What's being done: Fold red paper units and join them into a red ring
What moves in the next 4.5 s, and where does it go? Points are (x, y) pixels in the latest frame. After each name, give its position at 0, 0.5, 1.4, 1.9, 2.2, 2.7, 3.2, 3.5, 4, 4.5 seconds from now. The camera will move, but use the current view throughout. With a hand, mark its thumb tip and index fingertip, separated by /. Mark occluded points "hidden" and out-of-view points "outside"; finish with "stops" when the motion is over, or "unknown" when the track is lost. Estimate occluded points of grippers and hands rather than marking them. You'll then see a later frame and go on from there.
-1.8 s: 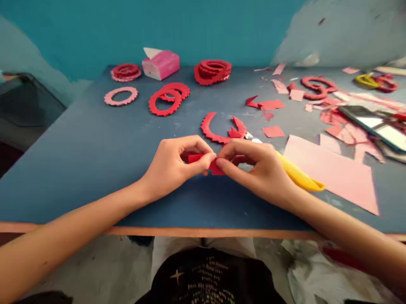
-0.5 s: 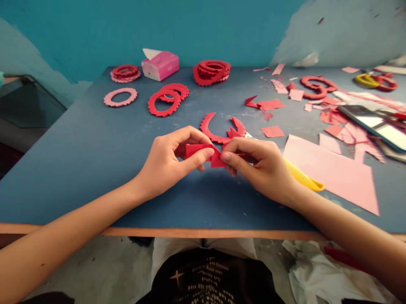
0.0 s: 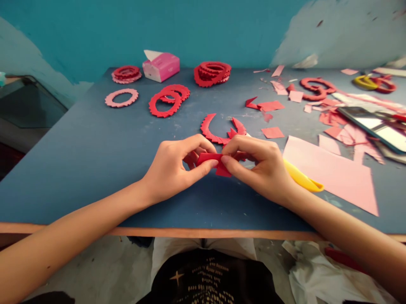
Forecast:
small red folded paper piece: (217, 161) (224, 170) (220, 171) stops
left hand: (214, 164)/(214, 159) (208, 163)/(219, 163) (221, 169)/(215, 163) (220, 169)/(214, 162) (218, 171)/(214, 162) (217, 170)/(213, 161) (216, 173)/(213, 163) (217, 174)/(213, 164) (223, 168)/(214, 167) (220, 166)/(215, 165)
right hand: (223, 159)/(226, 167) (228, 162)/(235, 171) (222, 161)/(227, 171) (223, 160)/(224, 166) (220, 162)/(222, 168) (221, 158)/(222, 164) (220, 160)/(222, 166) (218, 161)/(221, 168) (220, 160)/(222, 167) (221, 158)/(224, 166)

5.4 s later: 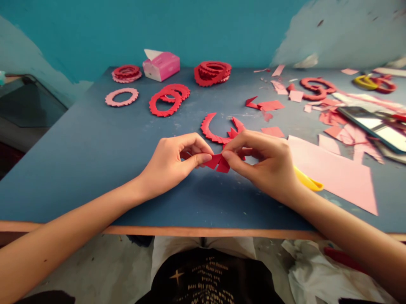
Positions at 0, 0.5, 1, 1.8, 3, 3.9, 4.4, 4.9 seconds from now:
left hand: (215, 157)/(211, 159) (223, 167)/(221, 152) (213, 156)/(217, 148) (217, 161)/(211, 158) (219, 166)/(213, 162) (218, 157)/(211, 161) (214, 155)/(208, 160) (221, 166)/(214, 160)
right hand: (224, 154)/(227, 160) (225, 152)/(225, 155) (221, 151)/(222, 152) (219, 155)/(222, 161) (219, 160)/(221, 166) (222, 154)/(223, 161) (224, 152)/(225, 158) (217, 158)/(222, 165)

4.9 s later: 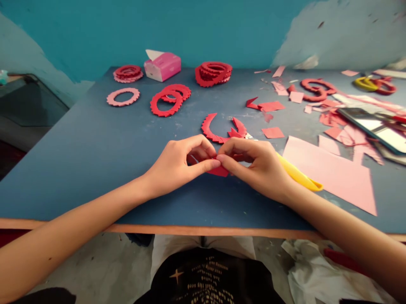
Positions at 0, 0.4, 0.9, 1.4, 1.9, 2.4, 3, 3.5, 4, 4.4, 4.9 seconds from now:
small red folded paper piece: (218, 168) (215, 157) (212, 155) (216, 156) (215, 159) (214, 157) (213, 158) (213, 150) (213, 152) (212, 156) (212, 156)
left hand: (221, 166)/(214, 160) (220, 155)/(207, 151) (219, 157)/(208, 152) (219, 159)/(213, 156) (221, 166)/(218, 159) (218, 160)/(215, 157) (221, 164)/(216, 159) (216, 157)/(209, 151) (215, 156)/(210, 152) (215, 161)/(214, 157) (216, 159)/(215, 156)
right hand: (217, 158)/(222, 165) (216, 168)/(216, 159) (220, 161)/(218, 162) (216, 161)/(226, 153) (216, 169)/(227, 155) (218, 163)/(220, 165) (217, 165)/(222, 168) (229, 150)/(227, 150) (219, 157)/(219, 155) (220, 158)/(222, 162) (219, 157)/(223, 163)

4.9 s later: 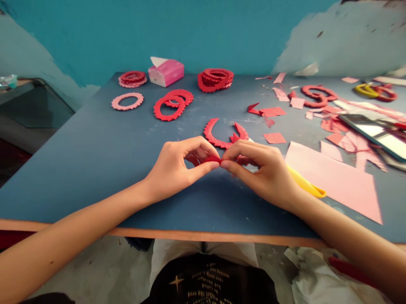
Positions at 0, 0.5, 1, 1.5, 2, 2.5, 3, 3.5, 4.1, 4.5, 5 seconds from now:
small red folded paper piece: (214, 160) (215, 158) (217, 162) (220, 161) (221, 160) (222, 164) (224, 166) (224, 166) (226, 157) (225, 158) (222, 157)
left hand: (219, 164)/(217, 160) (218, 163)/(217, 160) (222, 170)/(218, 162) (218, 169)/(221, 164) (219, 166)/(216, 155) (218, 168)/(216, 161) (217, 167)/(217, 166) (217, 166)/(218, 165) (215, 158)/(214, 155) (215, 160)/(214, 159) (213, 157)/(208, 161)
right hand: (221, 162)/(225, 168) (221, 163)/(226, 168) (217, 166)/(224, 172) (225, 155)/(235, 170) (222, 161)/(228, 170) (217, 172)/(221, 174) (220, 172)/(222, 176) (220, 171)/(222, 175) (222, 162)/(224, 166) stops

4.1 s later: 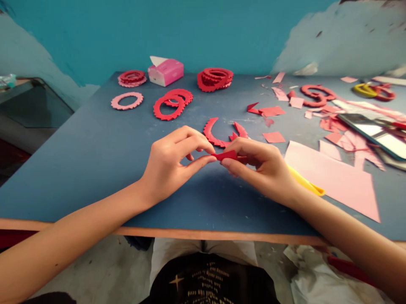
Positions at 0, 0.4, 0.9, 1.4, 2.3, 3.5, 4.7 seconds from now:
left hand: (214, 157)/(214, 155) (215, 159)/(213, 158) (212, 156)/(208, 160) (215, 162)/(218, 155) (211, 153)/(211, 157) (215, 161)/(209, 160) (222, 160)/(210, 155)
right hand: (221, 161)/(223, 165) (224, 162)/(225, 167) (223, 160)/(225, 164) (224, 155)/(228, 164) (229, 151)/(233, 162) (224, 156)/(225, 163) (232, 161)/(225, 163)

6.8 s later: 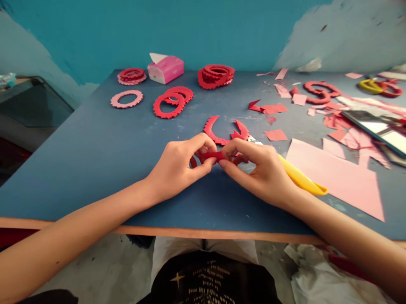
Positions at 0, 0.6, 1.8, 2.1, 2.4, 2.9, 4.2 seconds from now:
small red folded paper piece: (213, 156) (213, 164) (219, 156) (217, 160) (219, 160) (220, 161) (201, 144)
left hand: (213, 160)/(214, 159) (210, 167)/(214, 166) (218, 162)/(220, 155) (215, 163)/(219, 156) (216, 162)/(221, 162) (217, 164)/(218, 164) (194, 140)/(198, 144)
right hand: (222, 163)/(221, 164) (224, 162)/(224, 170) (218, 160)/(226, 156) (220, 159)/(225, 161) (222, 159)/(228, 164) (223, 154)/(225, 160) (259, 121)/(257, 128)

